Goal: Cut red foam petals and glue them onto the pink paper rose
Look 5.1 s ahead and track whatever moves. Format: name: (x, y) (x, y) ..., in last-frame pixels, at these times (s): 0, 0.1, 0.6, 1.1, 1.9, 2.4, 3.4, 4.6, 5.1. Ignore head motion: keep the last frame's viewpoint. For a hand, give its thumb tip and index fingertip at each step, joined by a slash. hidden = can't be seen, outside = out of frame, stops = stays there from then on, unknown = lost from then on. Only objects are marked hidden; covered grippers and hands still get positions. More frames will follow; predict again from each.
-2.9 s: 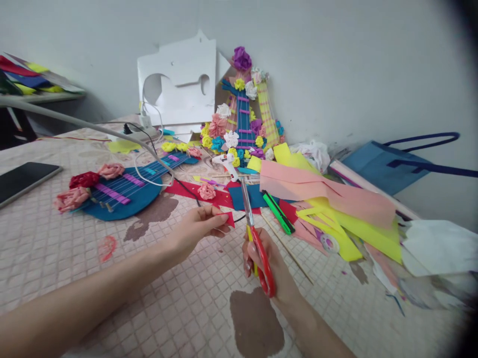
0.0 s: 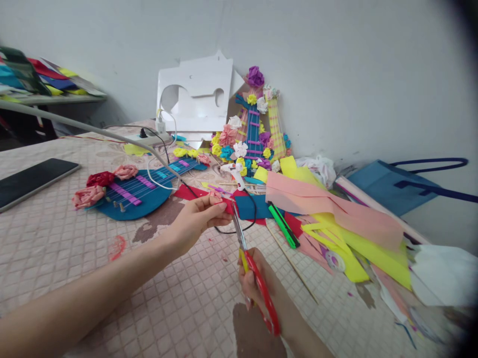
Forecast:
red and yellow scissors: (246, 255) (247, 255) (247, 254) (247, 255) (268, 241) (265, 244) stops
small red foam piece: (229, 207) (229, 207) (229, 208) (229, 209) (245, 261) (243, 264) (242, 259) (245, 257) (244, 261)
left hand: (229, 205)/(225, 208) (230, 205)/(225, 208) (232, 209)/(227, 210) (233, 209)/(225, 212) (252, 262)/(243, 264) (249, 261)/(246, 255) (229, 263)/(247, 262) (249, 260)/(242, 249) (248, 265)/(242, 251)
right hand: (238, 268)/(241, 270) (242, 269)/(241, 270) (239, 266)/(245, 269) (232, 266)/(243, 267) (250, 255)/(261, 251) (248, 256)/(260, 249) (251, 256)/(260, 250) (248, 258)/(258, 252) (245, 255)/(258, 249)

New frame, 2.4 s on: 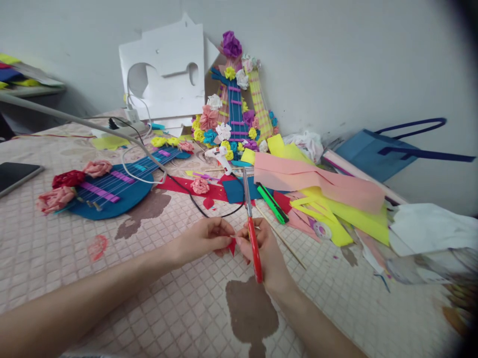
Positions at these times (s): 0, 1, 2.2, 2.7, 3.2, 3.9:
red and yellow scissors: (251, 224) (251, 221) (250, 222) (248, 222) (255, 218) (258, 216)
small red foam piece: (231, 246) (230, 241) (232, 239) (232, 242) (233, 238) (236, 237)
left hand: (236, 242)/(233, 237) (217, 247)/(234, 243) (236, 241)/(230, 232) (235, 245)/(230, 233) (240, 247)/(235, 244) (235, 226)/(236, 245)

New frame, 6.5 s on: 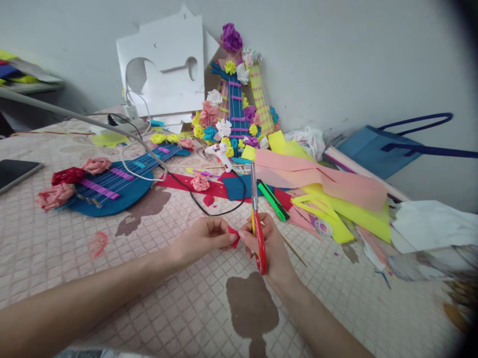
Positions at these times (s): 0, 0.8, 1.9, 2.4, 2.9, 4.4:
red and yellow scissors: (256, 216) (250, 220) (236, 235) hidden hidden (256, 216)
small red foam piece: (234, 237) (228, 237) (209, 203) (210, 202) (209, 202) (234, 231)
left hand: (240, 236)/(233, 240) (236, 232)/(229, 237) (215, 199)/(208, 205) (214, 198)/(208, 204) (213, 197)/(208, 203) (240, 242)/(232, 229)
right hand: (237, 234)/(252, 225) (234, 238)/(247, 228) (226, 249)/(233, 248) unknown

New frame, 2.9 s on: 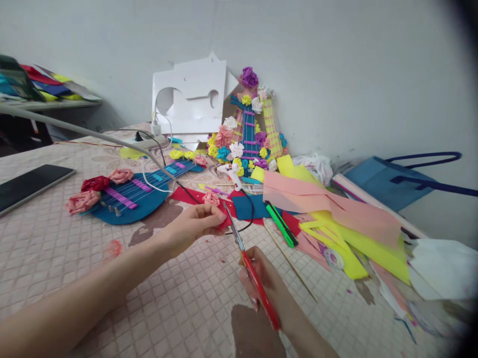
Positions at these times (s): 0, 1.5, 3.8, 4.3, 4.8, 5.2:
red and yellow scissors: hidden (266, 239) hidden (246, 255) stops
small red foam piece: (223, 221) (244, 253) (223, 214) stops
left hand: (228, 217)/(222, 222) (251, 266)/(242, 250) (229, 215)/(216, 221) (229, 215)/(214, 220) (228, 215)/(214, 219) (225, 210)/(218, 216)

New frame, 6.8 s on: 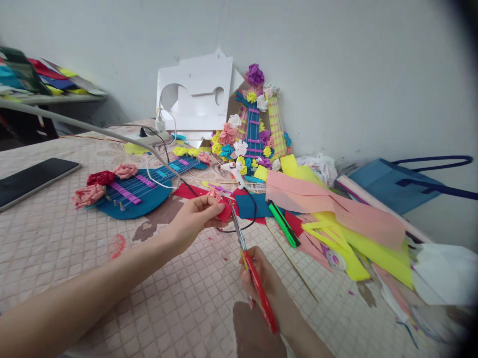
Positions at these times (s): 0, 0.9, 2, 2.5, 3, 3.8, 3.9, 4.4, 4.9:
red and yellow scissors: (246, 255) (248, 254) (249, 254) (250, 254) (258, 242) (267, 237) (267, 239) (247, 252) (247, 252)
small red foam piece: (225, 211) (224, 210) (222, 212) (222, 213) (235, 230) (246, 248) (241, 238) (226, 211) (226, 210)
left hand: (229, 205)/(218, 212) (228, 205)/(218, 211) (226, 205)/(218, 209) (226, 206)/(217, 210) (238, 221)/(230, 228) (251, 254)/(243, 255) (246, 238)/(238, 243) (230, 211)/(218, 216) (230, 212)/(218, 216)
right hand: (233, 272)/(243, 270) (235, 274)/(245, 267) (237, 271)/(247, 267) (239, 271)/(249, 265) (244, 258)/(251, 256) (249, 254)/(259, 250) (255, 249)/(259, 252) (241, 264)/(244, 267) (235, 268)/(244, 267)

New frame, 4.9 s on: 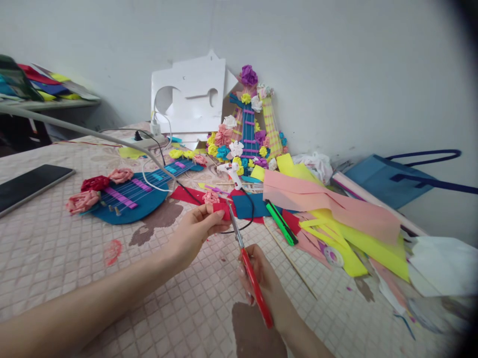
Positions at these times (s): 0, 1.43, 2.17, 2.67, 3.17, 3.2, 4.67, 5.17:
red and yellow scissors: (244, 253) (262, 238) (254, 246) (251, 250) (248, 253) (248, 254) (248, 253) hidden
small red foam piece: (222, 212) (237, 247) (230, 223) (223, 215) stops
left hand: (226, 213)/(215, 217) (243, 246)/(237, 250) (233, 221)/(224, 226) (226, 212)/(214, 217) (226, 211)/(215, 216) stops
right hand: (232, 269)/(242, 267) (251, 251)/(252, 252) (248, 255)/(249, 259) unknown

